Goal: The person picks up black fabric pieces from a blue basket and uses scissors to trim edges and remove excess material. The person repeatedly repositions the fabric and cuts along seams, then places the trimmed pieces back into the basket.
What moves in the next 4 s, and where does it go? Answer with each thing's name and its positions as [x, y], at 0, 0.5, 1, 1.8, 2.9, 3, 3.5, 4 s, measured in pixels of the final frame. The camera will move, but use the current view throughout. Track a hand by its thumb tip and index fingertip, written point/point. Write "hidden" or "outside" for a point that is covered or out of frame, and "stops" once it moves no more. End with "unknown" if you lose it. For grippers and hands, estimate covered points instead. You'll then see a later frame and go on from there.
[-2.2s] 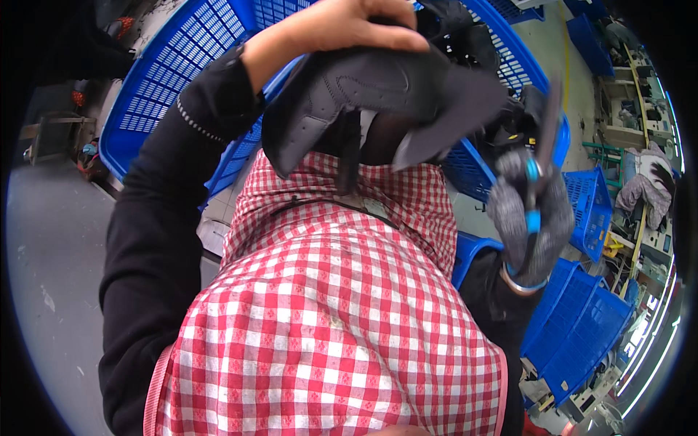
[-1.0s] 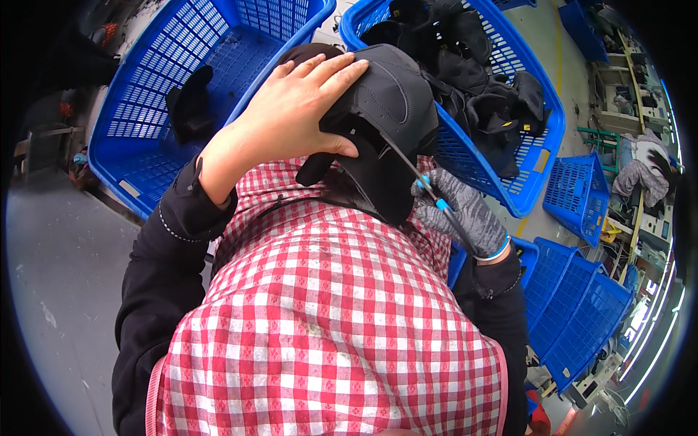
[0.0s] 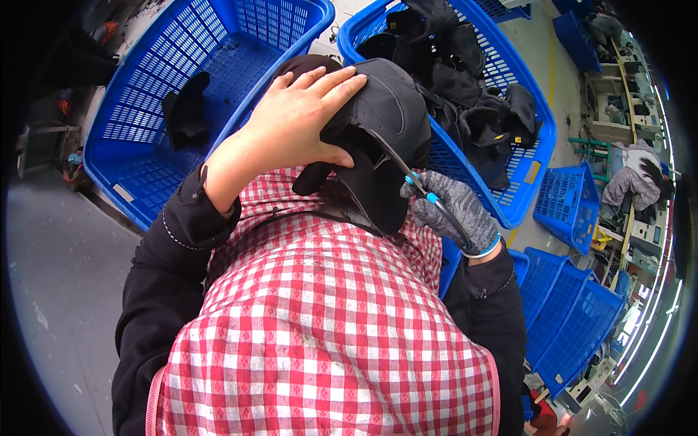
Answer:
blue-handled scissors: [416, 181] [411, 173] [408, 174] [410, 177] [379, 192] [366, 207] [471, 99] [423, 105]
black fabric shoe upper: [374, 131] [374, 128] [371, 127] [375, 136] [361, 145] [360, 145] [381, 120] [358, 93]
left hand: [344, 157]/[365, 78] [344, 153]/[361, 74] [346, 153]/[360, 78] [345, 158]/[367, 86] [313, 145]/[334, 122] [315, 145]/[335, 118] [391, 116]/[398, 53] [347, 135]/[353, 84]
right hand: [409, 207]/[407, 188] [407, 202]/[403, 184] [404, 200]/[400, 189] [408, 196]/[403, 190] [374, 226]/[374, 196] [376, 228]/[372, 199] [429, 140]/[439, 93] [396, 133]/[406, 103]

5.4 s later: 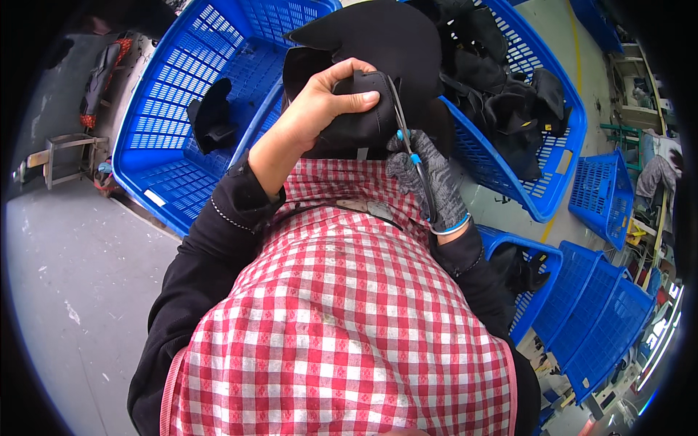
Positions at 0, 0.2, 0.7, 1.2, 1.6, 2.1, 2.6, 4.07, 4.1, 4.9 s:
blue-handled scissors: [407, 140] [406, 141] [405, 143] [402, 145] [408, 144] [423, 153] [431, 163] [506, 111] [506, 110] [465, 108]
black fabric shoe upper: [369, 82] [367, 84] [365, 85] [363, 88] [369, 88] [385, 93] [380, 103] [382, 103] [382, 102] [276, 74]
left hand: [379, 99]/[376, 80] [380, 104]/[379, 83] [383, 108]/[382, 86] [382, 110]/[379, 89] [387, 119]/[386, 96] [392, 127]/[396, 108] [388, 142]/[395, 121] [385, 148]/[387, 132] [386, 147]/[387, 132] [208, 44]/[225, 38]
right hand: [407, 142]/[391, 141] [394, 157]/[389, 142] [391, 162]/[393, 145] [389, 163]/[396, 142] [390, 163]/[397, 145] [420, 167]/[404, 159] [424, 186]/[416, 173] [480, 127]/[473, 121] [489, 116]/[481, 111] [442, 128]/[440, 102]

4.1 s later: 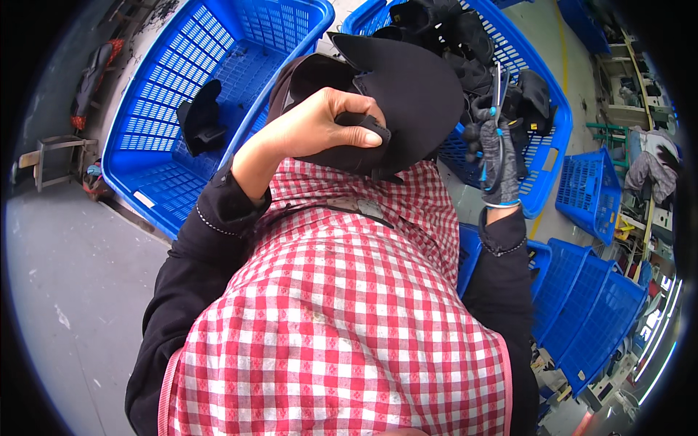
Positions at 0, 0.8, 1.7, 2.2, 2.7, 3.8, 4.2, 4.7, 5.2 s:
blue-handled scissors: [497, 113] [457, 112] [409, 134] [416, 133] [436, 122] [447, 128] [437, 127] [435, 128] [434, 120]
black fabric shoe upper: [376, 107] [273, 79] [290, 116] [341, 91] [365, 173] [371, 163] [376, 165] [378, 169] [374, 165]
left hand: [380, 150]/[381, 136] [207, 48]/[224, 41] [231, 44]/[244, 35] [301, 88]/[282, 52] [364, 101]/[359, 103] [369, 123]/[380, 109] [378, 117]/[381, 109] [378, 115]/[380, 109] [376, 109]/[377, 105]
right hand: [481, 119]/[473, 114] [434, 132]/[433, 106] [367, 178]/[383, 130] [380, 170]/[393, 129] [445, 126]/[442, 104] [459, 145]/[450, 121] [459, 143]/[443, 117] [456, 139]/[438, 115] [452, 131]/[438, 110]

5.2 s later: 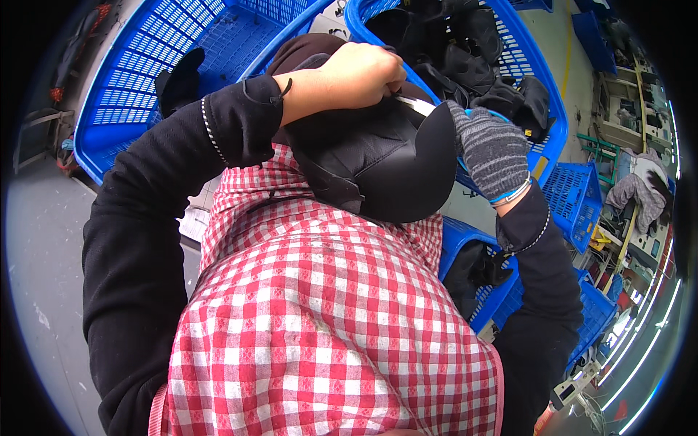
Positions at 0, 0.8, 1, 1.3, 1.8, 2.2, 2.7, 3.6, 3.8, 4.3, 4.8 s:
blue-handled scissors: [447, 112] [436, 110] [450, 126] [448, 157] [429, 108] [435, 110] [439, 119] [438, 109] [438, 111] [449, 120] [428, 174]
black fabric shoe upper: [374, 153] [373, 146] [361, 140] [350, 134] [354, 142] [360, 144] [360, 149] [365, 150] [365, 150] [350, 142] [331, 103]
left hand: [383, 91]/[385, 86] [399, 59]/[395, 52] [383, 56]/[372, 44] [362, 61]/[355, 49] [366, 68]/[358, 63] [382, 74]/[360, 64] [364, 81]/[370, 76] [374, 86]/[374, 84] [377, 87]/[375, 84] [373, 49]/[367, 44] [318, 25]/[306, 12]
right hand: [466, 127]/[453, 102] [455, 128]/[448, 106] [450, 139]/[453, 117] [432, 161]/[434, 151] [451, 132]/[441, 98] [444, 123]/[448, 107] [454, 138]/[453, 114] [462, 122]/[454, 108] [462, 125]/[452, 108] [454, 140]/[454, 115] [417, 176]/[416, 165]

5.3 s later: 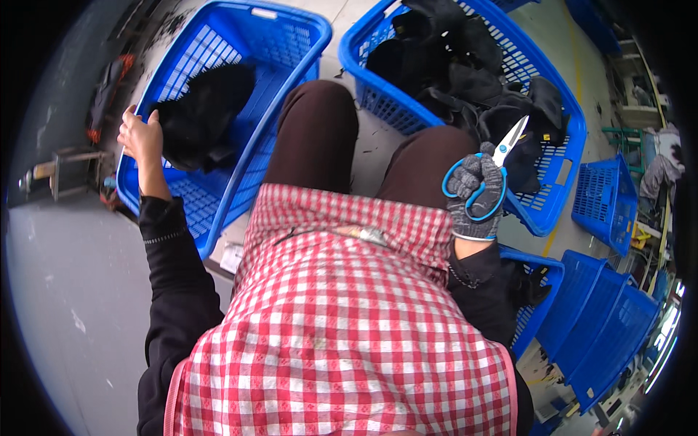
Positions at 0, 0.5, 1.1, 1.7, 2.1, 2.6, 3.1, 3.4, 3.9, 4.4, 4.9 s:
blue-handled scissors: [499, 154] [506, 122] [535, 194] [470, 165] [526, 164] [446, 162] [406, 179] stops
black fabric shoe upper: [209, 107] [237, 109] stops
black fabric shoe upper: [399, 65] [420, 60] [456, 88] [433, 96] [399, 99] [380, 145] [366, 152] [364, 150] [359, 148] [354, 148] [347, 151]
left hand: [151, 100]/[131, 95] [423, 60]/[410, 59] [368, 74]/[389, 71] [444, 93]/[447, 57] [397, 126]/[423, 71] [403, 142]/[408, 123] [395, 143]/[395, 136] [398, 144]/[397, 138] [397, 147]/[395, 135] [394, 145]/[392, 137] [376, 141]/[377, 128]
right hand: [482, 166]/[478, 150] [498, 135]/[492, 124] [529, 192]/[519, 176] [462, 174]/[459, 159] [521, 179]/[518, 152] [418, 175]/[426, 151] [396, 197]/[394, 175] [400, 193]/[394, 173] [391, 195]/[393, 174] [386, 197]/[392, 175] [389, 203]/[388, 181]

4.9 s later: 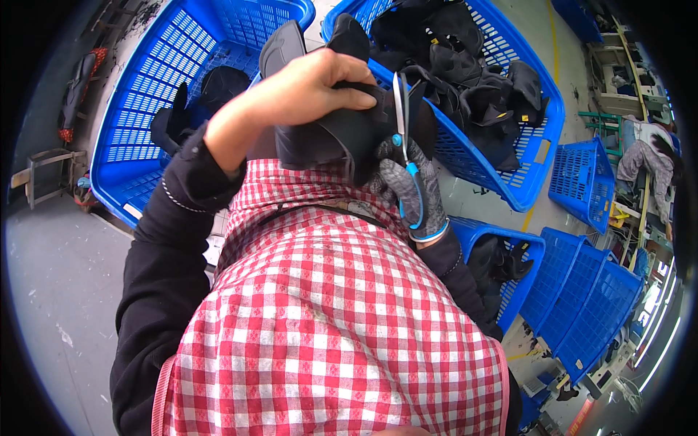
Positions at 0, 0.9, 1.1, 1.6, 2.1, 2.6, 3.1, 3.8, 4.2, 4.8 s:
blue-handled scissors: [402, 143] [388, 136] [388, 138] [400, 151] [402, 155] [401, 152] [399, 143] [393, 137] stops
black fabric shoe upper: [336, 109] [342, 97] [344, 96] [345, 106] [342, 108] [344, 110] [338, 105] [327, 104] [330, 103] [334, 100]
left hand: [367, 101]/[368, 89] [363, 109]/[346, 82] [362, 110]/[346, 82] [365, 119]/[355, 90] [357, 110]/[361, 50] [360, 128]/[363, 53] [354, 120]/[346, 37] [342, 114]/[323, 36] unknown
right hand: [381, 166]/[379, 145] [366, 157]/[364, 140] [368, 159]/[365, 143] [389, 173]/[384, 159] [392, 175]/[387, 165] [391, 176]/[390, 163] [389, 167]/[389, 154] [379, 161]/[382, 137] [382, 162]/[380, 139] [385, 156]/[384, 127]

